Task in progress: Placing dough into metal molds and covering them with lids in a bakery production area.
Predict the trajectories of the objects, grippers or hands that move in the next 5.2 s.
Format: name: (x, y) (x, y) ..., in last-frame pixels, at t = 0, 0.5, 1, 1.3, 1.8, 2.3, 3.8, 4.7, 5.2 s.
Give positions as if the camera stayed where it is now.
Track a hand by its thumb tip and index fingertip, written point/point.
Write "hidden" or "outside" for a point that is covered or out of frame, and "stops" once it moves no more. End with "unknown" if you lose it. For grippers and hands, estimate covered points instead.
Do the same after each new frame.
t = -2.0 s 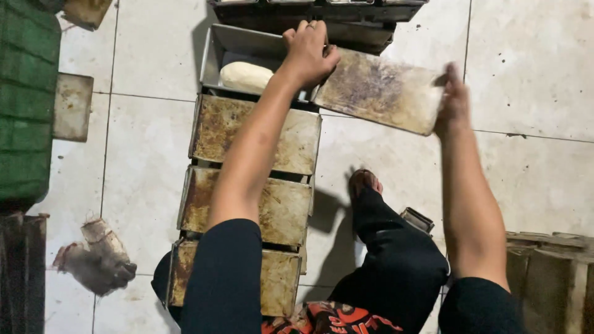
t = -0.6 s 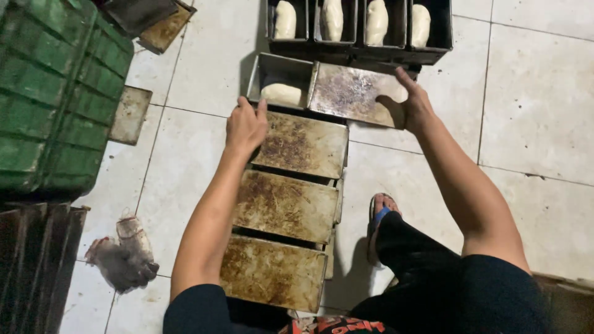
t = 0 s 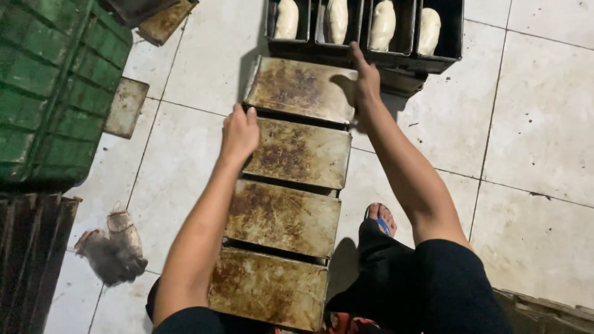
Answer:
stained metal lid: (302, 89) (311, 101) (311, 101) (311, 101) (311, 101) hidden hidden hidden hidden
strip of four loaf molds with dough: (364, 31) (365, 29) (445, 55) (487, 212) (341, 281) (306, 252) (319, 298) stops
left hand: (256, 107)/(252, 110) (245, 105)/(243, 109) (259, 112)/(254, 118) (266, 125)/(257, 112) (244, 131)/(259, 128) (271, 182)/(273, 153) outside/(334, 308) (299, 331)/(242, 285) outside/(225, 320)
right hand: (356, 46)/(371, 49) (375, 61)/(387, 66) (467, 6)/(475, 20) (490, 139)/(527, 157) (317, 255)/(328, 260) (245, 262)/(257, 260) outside outside (439, 312)/(454, 308)

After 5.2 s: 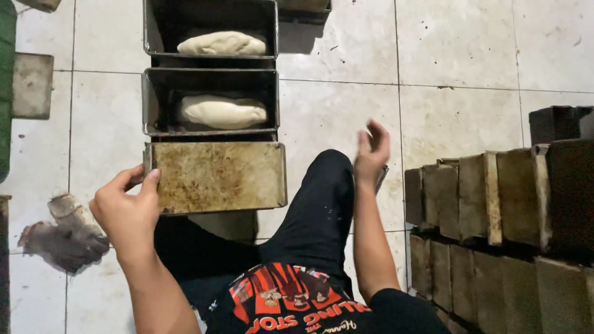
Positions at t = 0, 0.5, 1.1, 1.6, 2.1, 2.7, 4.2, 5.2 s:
stained metal lid: (216, 176) (214, 160) stops
stained metal lid: hidden (377, 168) (333, 77) (322, 78) (222, 78) (185, 89) (190, 86) (190, 86)
stained metal lid: hidden hidden hidden hidden hidden (356, 139) outside (153, 8)
left hand: (153, 176)/(137, 167) (152, 169)/(139, 165) (262, 108)/(252, 36) (265, 110)/(257, 45) (178, 67)/(128, 37) (121, 83)/(114, 94) (255, 23)/outside outside
right hand: (361, 138)/(370, 127) (365, 171)/(372, 172) (328, 90)/(332, 92) (307, 95)/(320, 93) (367, 112)/(360, 115) (339, 143)/(344, 147) outside (211, 103)/(198, 50)

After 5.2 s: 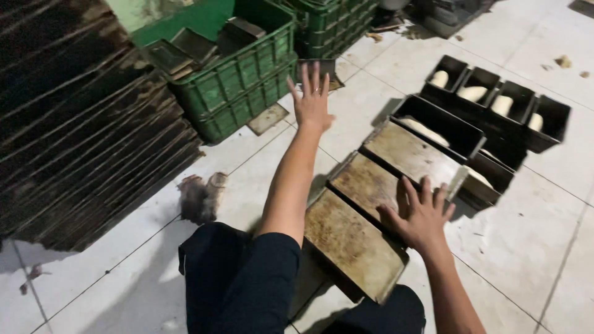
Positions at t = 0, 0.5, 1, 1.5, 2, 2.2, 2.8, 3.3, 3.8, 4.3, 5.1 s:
stack of metal lids: (195, 45) (195, 45) (195, 45) (195, 45) (212, 27) (219, 34) outside (506, 77) outside outside outside
strip of four loaf molds with dough: (492, 100) (492, 100) (492, 100) (492, 100) (492, 100) (492, 100) (492, 100) (492, 100) (492, 100) (492, 100) (488, 113)
left hand: (331, 100)/(325, 83) (216, 74)/(216, 73) (227, 77)/(222, 69) (229, 77)/(224, 74) (226, 77)/(226, 77) (231, 76)/(229, 78) (233, 100)/(228, 93) (226, 75)/(225, 70) (338, 116)/(339, 103) (407, 186)/(412, 163) (397, 191)/(404, 161)
right hand: (384, 206)/(402, 177) (421, 209)/(439, 179) (360, 90)/(357, 74) (243, 70)/(260, 88) (231, 45)/(257, 60) (236, 51)/(259, 65) (271, 37)/(276, 42) (539, 194)/(567, 185) outside outside (480, 142)/(481, 144)

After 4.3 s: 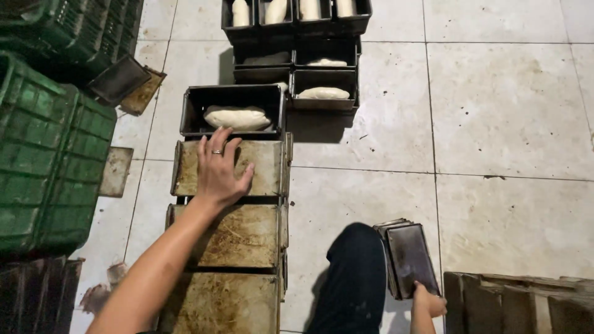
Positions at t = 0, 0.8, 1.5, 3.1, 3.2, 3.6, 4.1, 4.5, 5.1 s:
stack of metal lids: (408, 260) (403, 267) (395, 277) stops
strip of four loaf molds with dough: (295, 15) outside (391, 83) (243, 281) (243, 280) (237, 271) (231, 270) (199, 318) (199, 318)
stained metal lid: hidden hidden hidden hidden hidden (400, 241) (377, 159) (339, 162) (317, 146)
left hand: (252, 162)/(238, 138) (248, 173)/(234, 137) (263, 174)/(245, 146) (191, 221)/(186, 202) (183, 218)/(179, 199) (174, 223)/(169, 191) (177, 233)/(171, 237) (174, 215)/(154, 201) (273, 129)/(263, 106)
right hand: (422, 280)/(433, 301) (315, 27)/(318, 27) (426, 39)/(433, 53) (375, 227)/(366, 209) unknown

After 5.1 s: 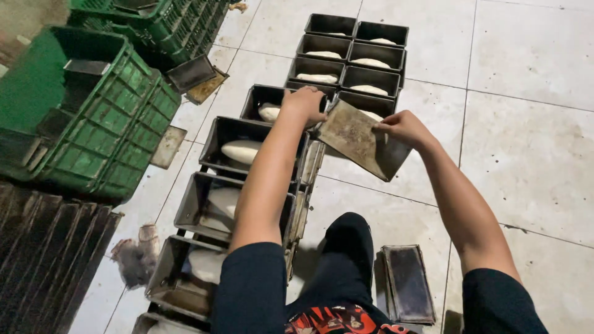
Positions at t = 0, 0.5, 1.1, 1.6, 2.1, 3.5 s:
strip of four loaf molds with dough: (223, 239) (223, 239) (223, 239) (223, 239) (243, 228) (310, 248)
stained metal lid: (364, 139) (348, 135) (309, 114) (294, 123) hidden hidden
left hand: (325, 117)/(320, 96) (306, 130)/(306, 108) (231, 105)/(214, 106) (178, 327)/(170, 302) (189, 236)/(179, 246) (226, 242)/(226, 193)
right hand: (374, 131)/(376, 131) (353, 120)/(359, 122) (387, 119)/(405, 126) (324, 111)/(342, 99) (324, 163)/(325, 178) unknown

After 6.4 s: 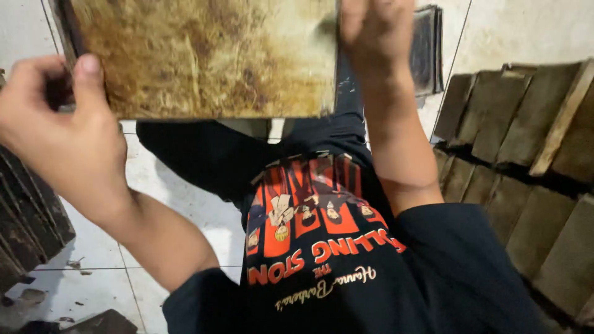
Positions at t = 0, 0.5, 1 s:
stained metal lid: (204, 51) (221, 67) (186, 77)
stained metal lid: hidden (433, 45) outside
left hand: (89, 63)/(70, 72) (110, 87)/(86, 82) outside
right hand: outside (407, 63)/(413, 64) outside

